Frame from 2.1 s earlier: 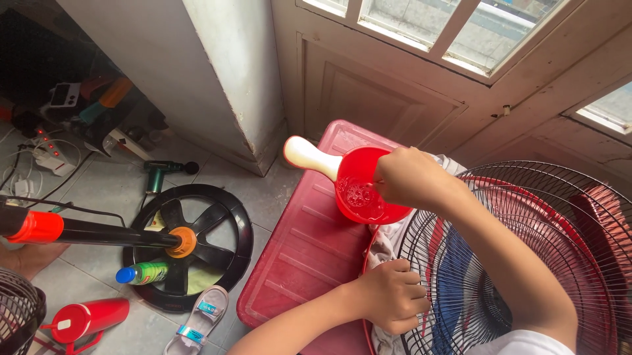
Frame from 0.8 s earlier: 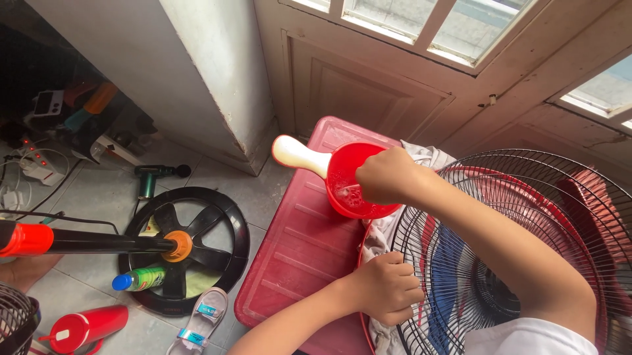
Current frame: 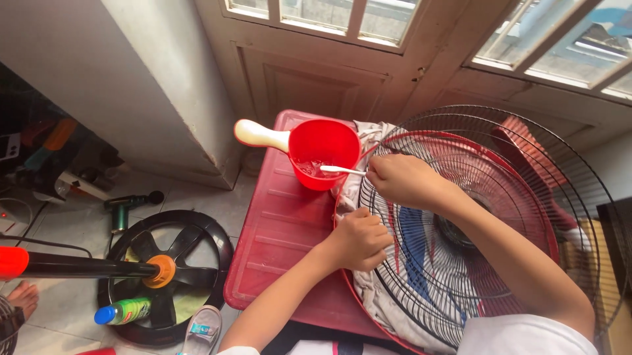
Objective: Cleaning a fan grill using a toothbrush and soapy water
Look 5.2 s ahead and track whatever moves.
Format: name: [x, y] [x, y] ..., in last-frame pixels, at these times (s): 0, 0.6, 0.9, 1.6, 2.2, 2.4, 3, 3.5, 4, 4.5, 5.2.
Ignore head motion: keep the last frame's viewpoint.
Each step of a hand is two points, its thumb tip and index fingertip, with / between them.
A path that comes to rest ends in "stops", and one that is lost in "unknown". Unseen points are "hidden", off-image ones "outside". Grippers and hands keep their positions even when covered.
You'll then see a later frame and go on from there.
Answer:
white toothbrush: [349, 171] [453, 171] [502, 184] [493, 181] [498, 189] [505, 200] [503, 201] [499, 202] [508, 178] [524, 182] [500, 195]
black wire fan grill: [472, 219] [477, 230] [487, 231] stops
left hand: [385, 247]/[377, 247] [381, 247]/[375, 251] [389, 252]/[382, 256] [390, 251]/[382, 257] [390, 252]/[382, 255] [380, 241]/[378, 242] [377, 219]/[383, 228] [376, 217]/[381, 229] stops
right hand: [374, 173]/[382, 182] [469, 190]/[469, 195] [511, 201]/[510, 209] [499, 199]/[497, 204] [509, 205]/[507, 208] [530, 213]/[527, 217] [516, 217]/[517, 222] [520, 216]/[524, 230] [516, 195]/[518, 210] [536, 197]/[532, 215] [513, 206]/[518, 224]

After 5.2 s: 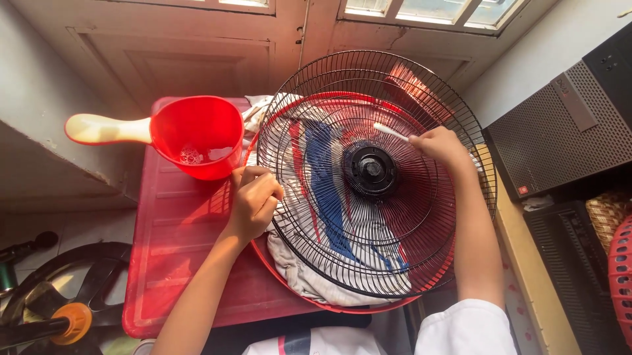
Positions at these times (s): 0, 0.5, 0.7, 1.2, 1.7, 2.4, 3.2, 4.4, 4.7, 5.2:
white toothbrush: [397, 134] [398, 143] [399, 126] [398, 139] [398, 142] [399, 127] [400, 124] [401, 122] [397, 143] [395, 123]

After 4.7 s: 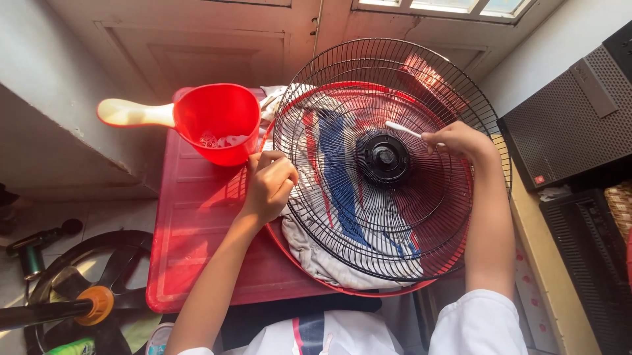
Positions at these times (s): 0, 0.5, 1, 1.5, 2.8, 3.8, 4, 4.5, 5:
white toothbrush: [409, 131] [408, 112] [409, 106] [408, 131] [407, 110] [408, 129] [408, 112] [408, 111] [407, 124]
right hand: [428, 136]/[433, 153] [421, 123]/[425, 139] [423, 117]/[423, 131] [427, 137]/[434, 152] [419, 122]/[422, 138] [425, 139]/[429, 152] [421, 122]/[424, 138] [421, 121]/[422, 135] [424, 131]/[425, 145]

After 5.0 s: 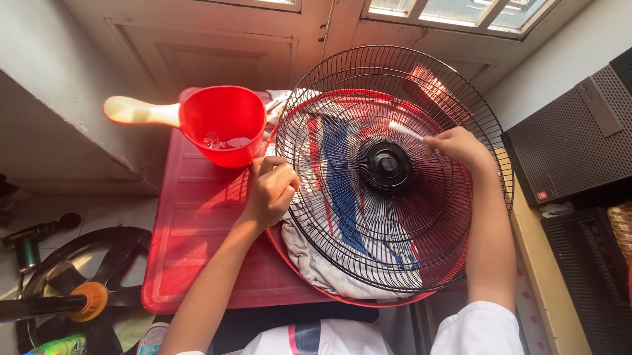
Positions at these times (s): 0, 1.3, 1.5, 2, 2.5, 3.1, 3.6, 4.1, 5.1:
white toothbrush: [412, 133] [411, 135] [411, 139] [413, 117] [415, 118] [412, 136] [413, 121] [414, 123] [414, 113]
right hand: [429, 141]/[429, 154] [426, 143]/[434, 161] [427, 145]/[440, 164] [425, 130]/[431, 146] [427, 129]/[433, 147] [432, 145]/[437, 161] [423, 132]/[431, 148] [426, 133]/[432, 151] [426, 125]/[428, 141]

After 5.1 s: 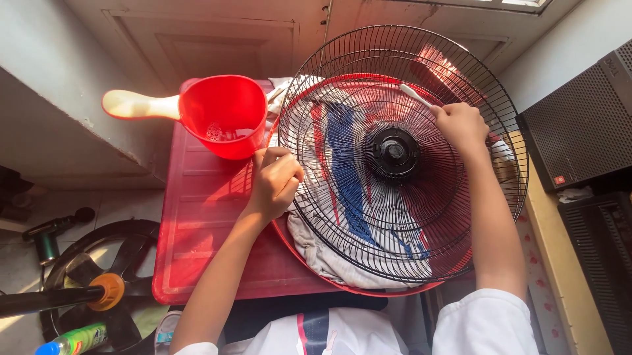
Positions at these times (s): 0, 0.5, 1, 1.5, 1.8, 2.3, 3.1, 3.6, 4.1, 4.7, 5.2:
white toothbrush: [421, 99] [425, 120] [458, 125] [412, 118] [351, 139] [433, 161] [356, 178] [391, 123] [368, 153] [369, 139] [361, 169]
right hand: [433, 111]/[435, 127] [444, 126]/[449, 144] [476, 140]/[481, 156] [417, 129]/[431, 143] [361, 146]/[378, 164] [457, 158]/[472, 179] [374, 173]/[397, 188] [404, 131]/[414, 146] [383, 153]/[399, 169] [386, 145]/[399, 160] [383, 165]/[391, 173]

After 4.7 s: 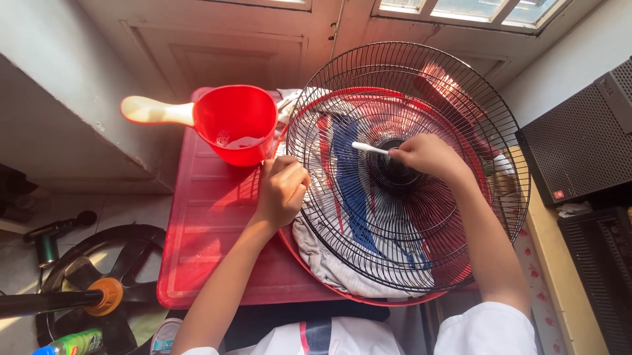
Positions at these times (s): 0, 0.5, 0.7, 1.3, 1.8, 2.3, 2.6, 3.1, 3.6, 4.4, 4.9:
white toothbrush: [375, 149] [367, 178] [355, 137] [229, 44] [245, 108] [243, 111] [233, 137] [238, 119] [241, 129] [232, 130] [230, 124]
red water dipper with cream handle: [236, 123] [236, 123] [236, 123] [236, 123] [241, 125] [226, 125] [243, 129] [246, 137] [248, 134] [223, 130] [219, 130]
black wire fan grill: [402, 164] [404, 161] [401, 162] [387, 154] stops
left hand: [300, 179]/[304, 191] [302, 175]/[304, 189] [298, 174]/[302, 184] [273, 158]/[227, 159] [264, 158]/[226, 125] [244, 152]/[178, 118] [251, 156]/[195, 124] [258, 158]/[217, 158] [260, 162]/[220, 154] [236, 143]/[199, 166] [234, 141]/[196, 168]
right hand: [392, 155]/[404, 170] [389, 174]/[397, 183] [381, 141]/[384, 138] [236, 119]/[219, 45] [240, 104]/[259, 116] [240, 110]/[237, 110] [228, 139]/[227, 141] [227, 122]/[234, 125] [239, 129]/[248, 137] [226, 132]/[226, 134] [226, 125]/[228, 128]

